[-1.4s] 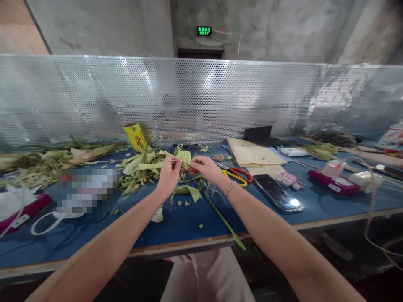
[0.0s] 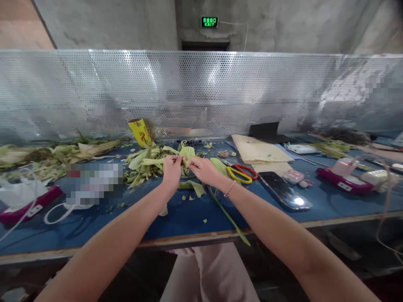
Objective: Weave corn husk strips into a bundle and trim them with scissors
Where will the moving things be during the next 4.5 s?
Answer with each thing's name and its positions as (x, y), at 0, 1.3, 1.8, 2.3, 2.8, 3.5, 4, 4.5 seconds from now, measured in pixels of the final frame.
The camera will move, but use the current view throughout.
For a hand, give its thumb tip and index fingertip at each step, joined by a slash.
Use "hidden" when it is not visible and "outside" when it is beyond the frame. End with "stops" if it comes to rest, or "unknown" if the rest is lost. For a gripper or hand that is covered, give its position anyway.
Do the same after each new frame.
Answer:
small woven corn husk bundle: (185, 163) (191, 161) (190, 162) (194, 165) (192, 163) stops
left hand: (182, 155)/(182, 158) (187, 159)/(188, 159) (186, 158)/(186, 160) (194, 167)/(195, 168) (191, 162)/(191, 166) (189, 160)/(189, 166) (192, 159)/(192, 165) (192, 159)/(191, 163)
right hand: (191, 166)/(192, 171) (196, 158)/(197, 158) (194, 161)/(192, 162) (194, 160)/(191, 162) (196, 161)/(193, 160) (191, 165)/(189, 167) (194, 165)/(193, 163) (193, 164)/(192, 164)

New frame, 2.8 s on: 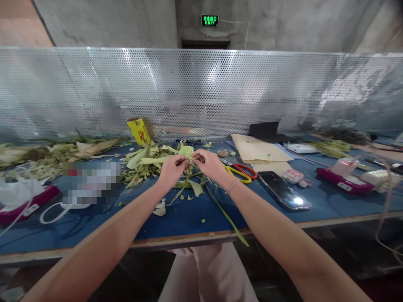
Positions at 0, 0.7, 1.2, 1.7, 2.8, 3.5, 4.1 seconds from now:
right hand: (195, 161)/(192, 159) (190, 164)/(187, 167) (193, 164)/(192, 162) (192, 163)/(191, 164) (192, 159)/(191, 157) (188, 164)/(188, 170) (191, 164)/(191, 161)

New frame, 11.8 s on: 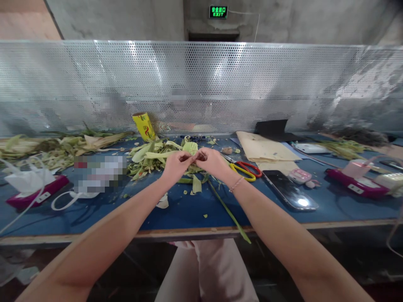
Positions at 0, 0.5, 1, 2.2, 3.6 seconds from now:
small woven corn husk bundle: (196, 159) (197, 158) (194, 158) (185, 157) (181, 159)
left hand: (196, 157)/(192, 163) (194, 160)/(198, 162) (191, 156)/(192, 157) (177, 144)/(176, 152) (177, 147)/(177, 155)
right hand: (197, 161)/(197, 161) (197, 161)/(196, 160) (195, 158)/(195, 160) (197, 162)/(205, 164) (189, 174)/(199, 173)

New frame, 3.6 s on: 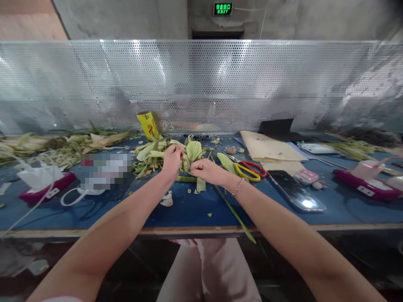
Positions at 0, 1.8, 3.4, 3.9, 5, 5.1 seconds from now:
small woven corn husk bundle: (185, 158) (196, 161) (184, 152) (181, 150) stops
red and yellow handled scissors: (242, 166) (242, 166) hidden (214, 140) (202, 150) (202, 150)
left hand: (181, 146)/(181, 153) (195, 151)/(200, 157) (183, 151)/(184, 143) (179, 145)/(177, 143) stops

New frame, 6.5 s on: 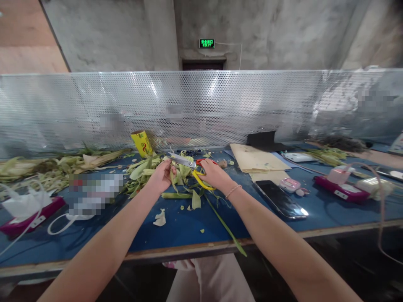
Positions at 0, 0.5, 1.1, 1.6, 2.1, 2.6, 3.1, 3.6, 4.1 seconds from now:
small woven corn husk bundle: (173, 168) (174, 169) (176, 167) (186, 170) (190, 171) stops
red and yellow handled scissors: (194, 166) (194, 167) (209, 151) (207, 157) (208, 157) (209, 158) (209, 158) (210, 157) (206, 158)
left hand: (171, 161)/(169, 162) (172, 163)/(171, 163) (176, 163)/(173, 160) (189, 170)/(183, 165) (190, 170)/(187, 168) (189, 169)/(187, 170) (193, 175)/(189, 169) (193, 170)/(190, 169) (192, 169)/(189, 169)
right hand: (196, 175)/(199, 167) (199, 173)/(200, 166) (206, 159)/(211, 161) (191, 170)/(200, 166) unknown

